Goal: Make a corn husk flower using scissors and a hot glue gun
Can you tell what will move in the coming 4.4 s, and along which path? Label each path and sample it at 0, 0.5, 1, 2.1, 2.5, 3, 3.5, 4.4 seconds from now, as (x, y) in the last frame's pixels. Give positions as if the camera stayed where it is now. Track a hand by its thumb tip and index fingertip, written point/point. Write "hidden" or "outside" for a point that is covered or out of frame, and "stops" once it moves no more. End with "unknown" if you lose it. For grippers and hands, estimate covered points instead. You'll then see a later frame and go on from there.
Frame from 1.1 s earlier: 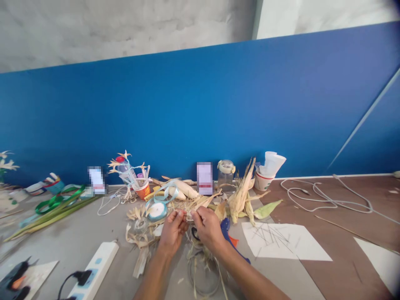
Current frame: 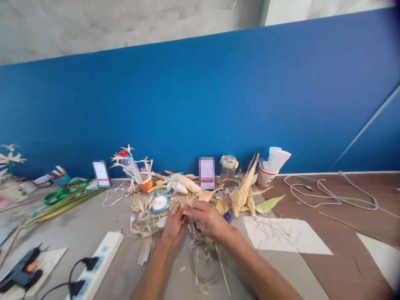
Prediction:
small corn husk flower piece: (186, 212) (191, 210) (190, 209) (194, 211) stops
left hand: (186, 204)/(185, 209) (188, 204)/(187, 212) (186, 204)/(187, 211) (195, 210)/(192, 210) (192, 207)/(195, 213) (196, 209)/(194, 217) (192, 207)/(190, 215) (193, 208)/(193, 213)
right hand: (192, 216)/(184, 218) (196, 206)/(193, 210) (194, 206)/(197, 217) (194, 210)/(199, 220) (198, 204)/(202, 215) (197, 205)/(201, 215) (195, 210)/(193, 207) (197, 204)/(200, 214)

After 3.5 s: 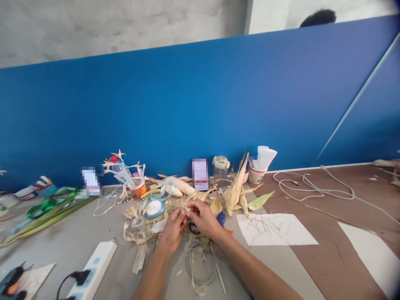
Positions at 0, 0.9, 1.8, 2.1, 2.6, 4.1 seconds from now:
right hand: (189, 212)/(188, 210) (191, 207)/(195, 216) (193, 202)/(195, 210) (191, 205)/(197, 209) (188, 205)/(190, 211) (190, 208)/(191, 216)

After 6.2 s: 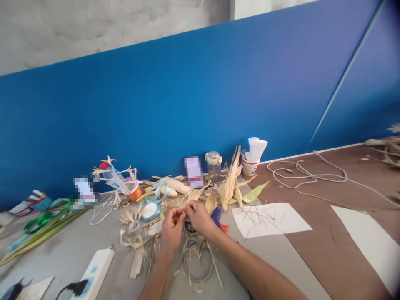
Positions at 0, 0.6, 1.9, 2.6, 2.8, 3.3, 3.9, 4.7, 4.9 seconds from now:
black-handled scissors: (189, 225) (189, 225) (191, 211) (200, 188) (192, 210) (190, 222) (188, 219) (188, 217) (190, 209)
small corn husk flower piece: (184, 212) (178, 213) (169, 210) (167, 211) (169, 210) (169, 209) (174, 211) stops
left hand: (184, 213)/(182, 212) (177, 209)/(176, 212) (169, 208)/(167, 212) (169, 208)/(166, 212) (168, 208)/(165, 211) (167, 208)/(164, 211) (172, 209)/(169, 212) (171, 208)/(169, 213) (174, 208)/(173, 212)
right hand: (185, 206)/(189, 213) (190, 207)/(189, 209) (190, 212)/(191, 208) (192, 194)/(191, 196) (187, 211)/(184, 213) (189, 226)/(195, 230) (188, 223)/(192, 229) (188, 221)/(190, 227) (194, 223)/(195, 215)

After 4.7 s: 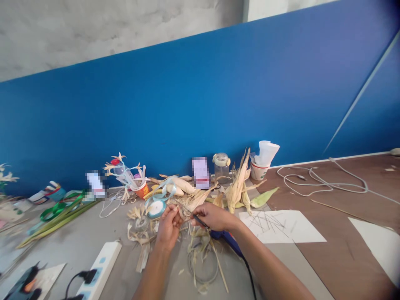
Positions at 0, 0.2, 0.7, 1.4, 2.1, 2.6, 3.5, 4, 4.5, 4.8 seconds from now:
black-handled scissors: (194, 217) (197, 210) (198, 225) (192, 226) stops
small corn husk flower piece: (181, 210) (180, 209) (183, 211) (187, 211) (174, 208) (174, 209) (189, 225) hidden hidden hidden
left hand: (178, 207)/(176, 212) (181, 208)/(179, 211) (185, 210)/(184, 213) (188, 212)/(186, 216) (173, 205)/(174, 205) (175, 207)/(176, 205) (190, 229)/(192, 229) (197, 260)/(199, 262) (195, 234)/(199, 237) (189, 215)/(191, 216)
right hand: (194, 221)/(196, 227) (199, 223)/(201, 216) (202, 220)/(202, 219) (191, 212)/(189, 214) (204, 255)/(199, 262) (202, 257)/(201, 263) (207, 252)/(201, 258) (207, 234)/(207, 236) (208, 224)/(206, 223) (203, 223)/(203, 223)

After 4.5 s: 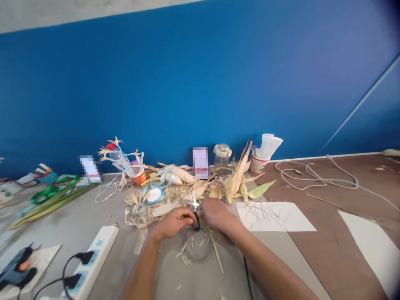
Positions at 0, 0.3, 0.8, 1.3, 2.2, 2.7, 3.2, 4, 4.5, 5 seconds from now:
black-handled scissors: (196, 211) (196, 211) (196, 211) (196, 211) hidden hidden hidden (198, 207) (199, 198) (193, 207)
pale green corn husk strip: hidden hidden (205, 208) (204, 184) (182, 206) (181, 206) (184, 208) (176, 197) stops
left hand: (193, 221)/(197, 223) (187, 203)/(189, 204) (188, 202)/(189, 200) (191, 202)/(192, 202) (176, 193)/(175, 204) (171, 192)/(176, 195) (180, 195)/(178, 197) (181, 195)/(178, 200) (181, 197)/(175, 195) (184, 202)/(180, 198)
right hand: (205, 212)/(203, 211) (201, 210)/(200, 211) (208, 196)/(207, 197) (211, 186)/(207, 181) (188, 208)/(191, 214) (187, 209)/(192, 215) (191, 201)/(191, 207) (204, 208)/(198, 199) (199, 206)/(197, 198) (197, 219)/(194, 209)

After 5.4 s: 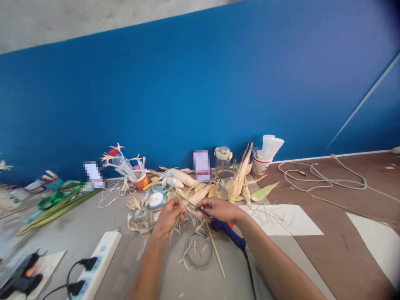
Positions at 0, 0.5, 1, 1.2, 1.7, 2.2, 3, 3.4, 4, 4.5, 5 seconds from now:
black-handled scissors: (198, 209) (198, 213) (198, 212) (201, 207) (194, 199) (196, 206) (209, 200) stops
pale green corn husk strip: (181, 201) (181, 204) (181, 204) (179, 205) (180, 214) (183, 215) (186, 209) (190, 215) (194, 211) (189, 206) (183, 202)
left hand: (187, 205)/(183, 206) (185, 205)/(182, 210) (182, 205)/(178, 210) (182, 203)/(178, 208) (185, 202)/(183, 204) (189, 204)/(186, 204) (190, 204)/(189, 204) (188, 204)/(190, 204) (198, 214)/(195, 207) (192, 207)/(190, 201) (186, 203)/(185, 199)
right hand: (199, 214)/(195, 217) (201, 218)/(196, 218) (200, 218)/(198, 218) (200, 211)/(197, 211) (198, 207)/(198, 196) (200, 207)/(198, 201) (189, 203)/(186, 201) (193, 200)/(194, 205) (196, 198)/(194, 202) (196, 211)/(193, 212) (197, 214)/(195, 216)

